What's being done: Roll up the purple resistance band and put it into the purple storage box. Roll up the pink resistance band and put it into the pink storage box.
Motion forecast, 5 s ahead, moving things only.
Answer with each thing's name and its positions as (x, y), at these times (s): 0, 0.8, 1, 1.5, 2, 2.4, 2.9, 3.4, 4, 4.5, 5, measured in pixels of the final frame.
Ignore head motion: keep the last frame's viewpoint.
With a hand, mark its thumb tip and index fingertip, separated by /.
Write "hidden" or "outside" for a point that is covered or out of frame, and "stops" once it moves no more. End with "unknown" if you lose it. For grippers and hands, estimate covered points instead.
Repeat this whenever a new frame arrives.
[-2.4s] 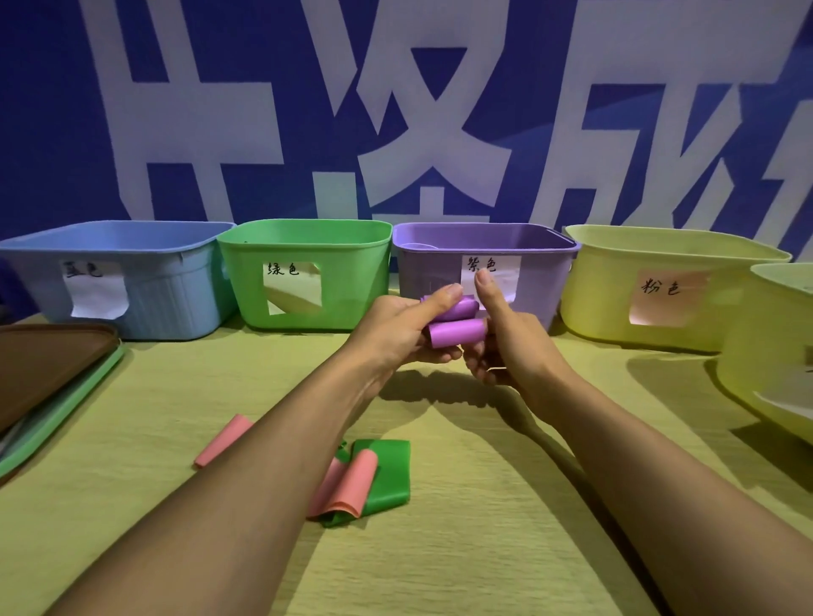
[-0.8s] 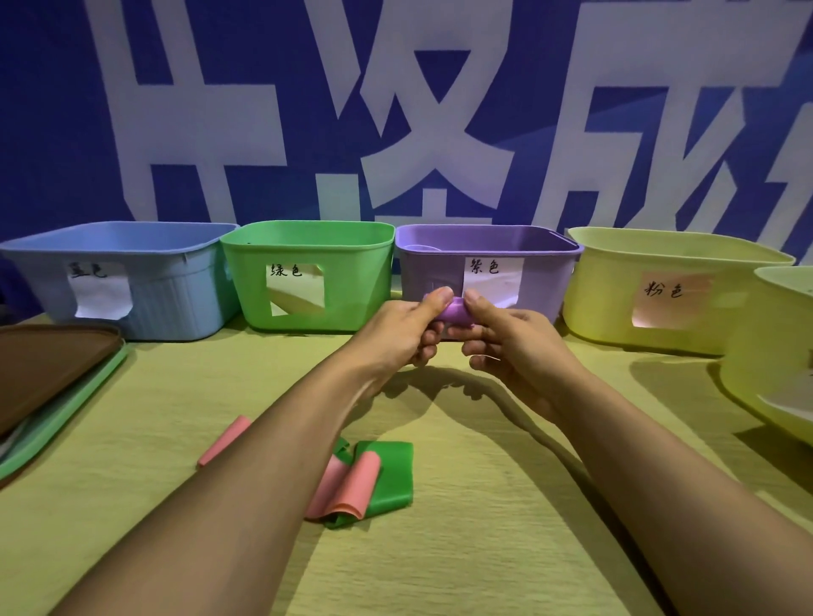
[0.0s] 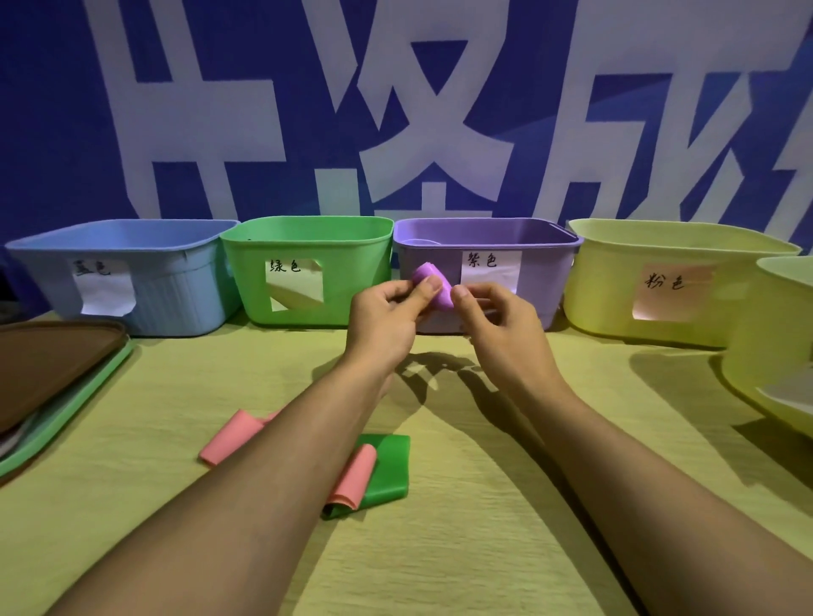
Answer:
purple resistance band: (434, 286) (456, 232) hidden hidden hidden hidden hidden hidden hidden hidden hidden
pink resistance band: (352, 478) (352, 478) (352, 478) (352, 478) (274, 488) (274, 472) (330, 295) (448, 392) (434, 410) (431, 428) (433, 438)
left hand: (436, 282)/(433, 283) (470, 233)/(450, 242) (464, 224)/(449, 229) (405, 234)/(402, 238) (341, 409)/(349, 401) (339, 414)/(347, 397) (380, 278)/(378, 246) (507, 338)/(496, 322) (433, 235)/(436, 245) (410, 296)/(415, 292) (410, 298)/(415, 294)
right hand: (458, 287)/(453, 290) (459, 309)/(471, 294) (457, 310)/(470, 294) (426, 325)/(433, 314) (346, 508)/(336, 457) (336, 420)/(342, 420) (349, 115)/(345, 115) (480, 94)/(474, 112) (429, 251)/(422, 253) (429, 296)/(430, 285) (447, 289)/(433, 302)

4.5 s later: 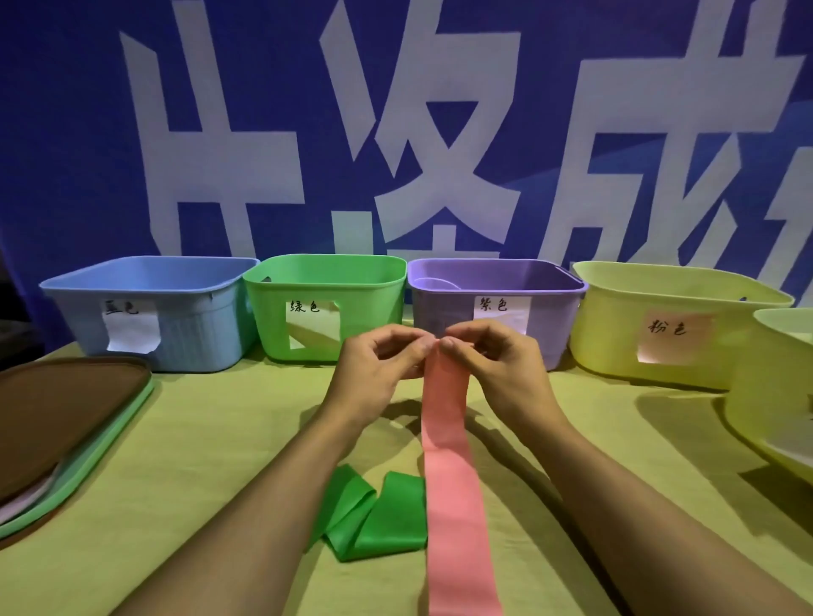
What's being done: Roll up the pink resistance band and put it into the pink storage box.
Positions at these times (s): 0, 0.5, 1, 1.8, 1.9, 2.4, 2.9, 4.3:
pink resistance band: (452, 476) (453, 483) (455, 480) (454, 482) (453, 481) (452, 482) (452, 483) (457, 460)
left hand: (428, 342)/(432, 338) (428, 344)/(432, 340) (439, 354)/(439, 344) (440, 343)/(440, 341) (439, 346)/(439, 342) (440, 352)/(435, 339) (445, 360)/(438, 341) (427, 354)/(431, 347)
right hand: (447, 344)/(447, 333) (463, 336)/(449, 347) (467, 330)/(453, 341) (452, 349)/(443, 336) (452, 348)/(443, 336) (452, 344)/(445, 331) (451, 344)/(441, 352) (450, 351)/(444, 354)

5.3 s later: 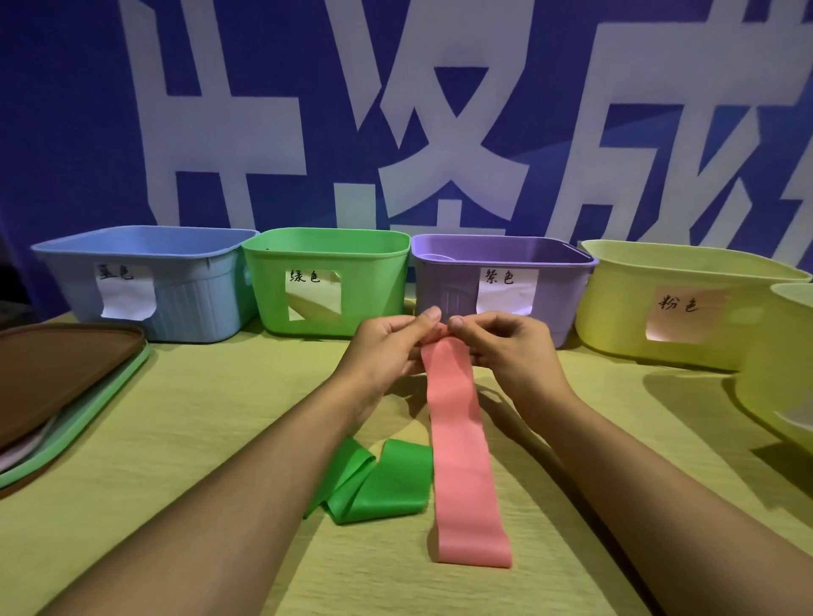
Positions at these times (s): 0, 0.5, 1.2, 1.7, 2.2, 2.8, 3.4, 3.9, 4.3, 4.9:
pink resistance band: (461, 442) (456, 435) (458, 425) (455, 416) (454, 407) (456, 398) (453, 396) (443, 388) (445, 390) (456, 385)
left hand: (438, 316)/(448, 331) (432, 323)/(436, 323) (442, 343)/(435, 317) (438, 310)/(446, 339) (452, 311)/(451, 328) (454, 336)/(453, 323) (459, 350)/(454, 325) (442, 302)/(446, 338) (445, 308)/(450, 336) (451, 321)/(451, 332)
right hand: (454, 322)/(451, 326) (447, 324)/(442, 334) (456, 323)/(452, 327) (454, 330)/(449, 318) (463, 323)/(456, 314) (459, 308)/(458, 347) (463, 320)/(455, 327) (454, 332)/(446, 318) (450, 337)/(443, 317) (461, 305)/(452, 340)

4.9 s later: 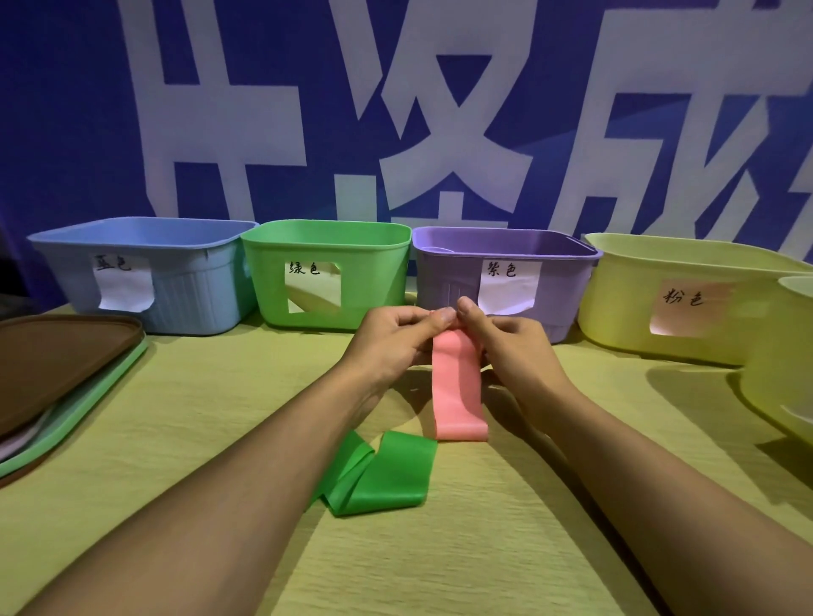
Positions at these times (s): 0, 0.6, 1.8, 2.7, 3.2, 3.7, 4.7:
pink resistance band: (457, 378) (462, 364) (453, 352) (445, 352) (449, 342) (459, 343) (452, 333)
left hand: (452, 314)/(452, 325) (452, 332)/(450, 313) (455, 304)/(460, 328) (447, 292)/(459, 337) (452, 301)/(461, 335) (469, 321)/(468, 334) (448, 328)/(448, 327)
right hand: (463, 297)/(453, 333) (464, 307)/(454, 328) (466, 298)/(449, 326) (451, 322)/(449, 318) (463, 303)/(445, 318) (471, 292)/(458, 335) (459, 320)/(453, 320)

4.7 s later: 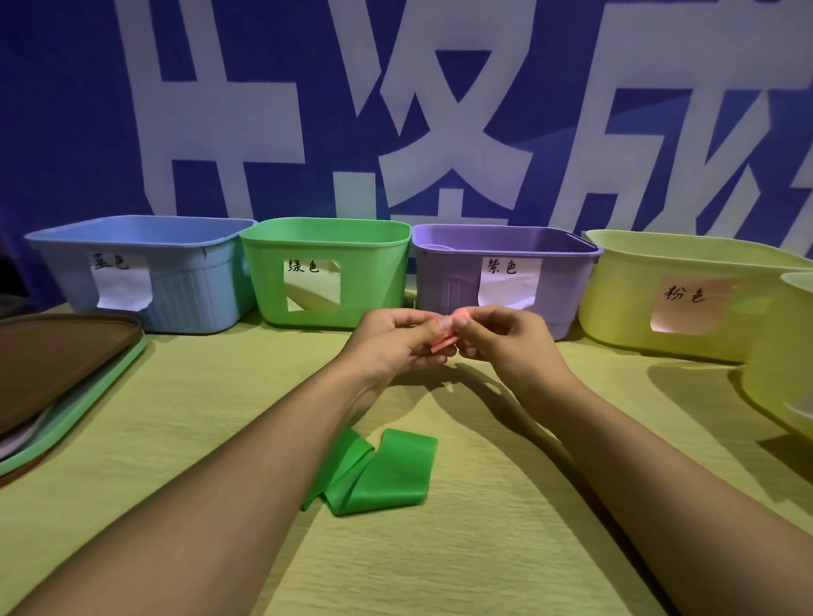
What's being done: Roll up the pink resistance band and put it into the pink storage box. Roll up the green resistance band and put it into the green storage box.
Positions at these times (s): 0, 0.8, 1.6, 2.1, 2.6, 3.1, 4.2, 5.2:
pink resistance band: (452, 330) (444, 320) (453, 315) (457, 314) (576, 223) (643, 232) hidden hidden
green resistance band: (375, 472) (375, 472) (375, 472) (375, 472) (375, 472) (375, 472) (375, 472) (404, 386)
left hand: (448, 326)/(448, 324) (454, 339)/(442, 316) (450, 315)/(446, 294) (432, 302)/(451, 292) (524, 251)/(539, 264) (600, 248)/(612, 266) (384, 309)/(391, 324) (372, 301)/(385, 303)
right hand: (459, 318)/(453, 317) (465, 313)/(456, 317) (466, 316)/(450, 324) (459, 318)/(451, 318) (574, 208)/(564, 228) (635, 226)/(652, 234) (419, 385)/(423, 361) (460, 266)/(445, 290)

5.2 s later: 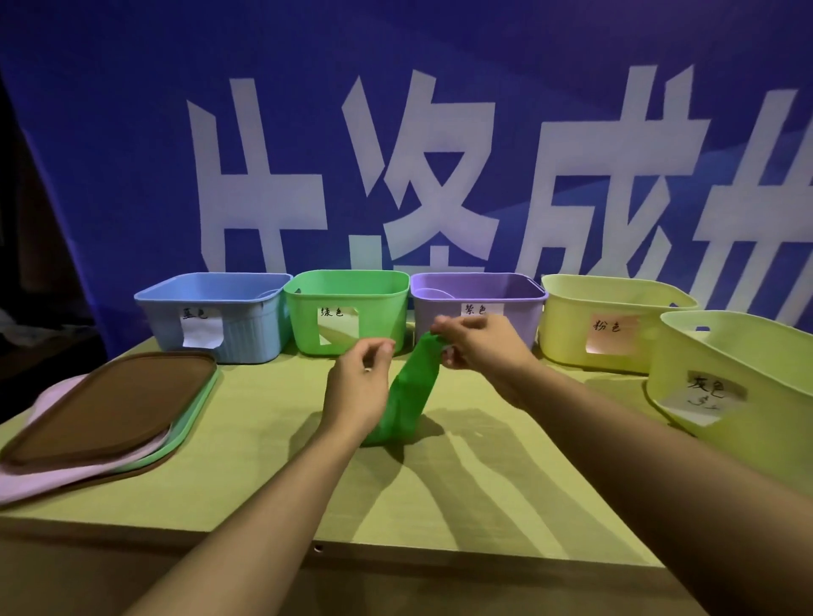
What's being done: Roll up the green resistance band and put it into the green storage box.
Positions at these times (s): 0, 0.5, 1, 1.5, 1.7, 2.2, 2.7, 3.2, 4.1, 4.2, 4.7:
green resistance band: (408, 396) (418, 394) (462, 349) (451, 349) (453, 374) (460, 404) (461, 433) stops
left hand: (386, 342)/(394, 343) (456, 301)/(442, 286) (457, 243)/(461, 239) (456, 250)/(462, 253) (461, 264)/(466, 265) (465, 307)/(469, 304) (467, 341)/(472, 336) (456, 333)/(455, 338) (448, 329)/(451, 332) (449, 331)/(450, 333) (452, 343)/(450, 330)
right hand: (439, 321)/(431, 335) (448, 272)/(442, 260) (461, 226)/(461, 223) (446, 396)/(437, 393) (447, 406)/(438, 400) (454, 378)/(457, 367) (473, 320)/(461, 333) (464, 334)/(457, 338) (463, 333)/(458, 333) (462, 333)/(458, 330) (467, 334)/(464, 329)

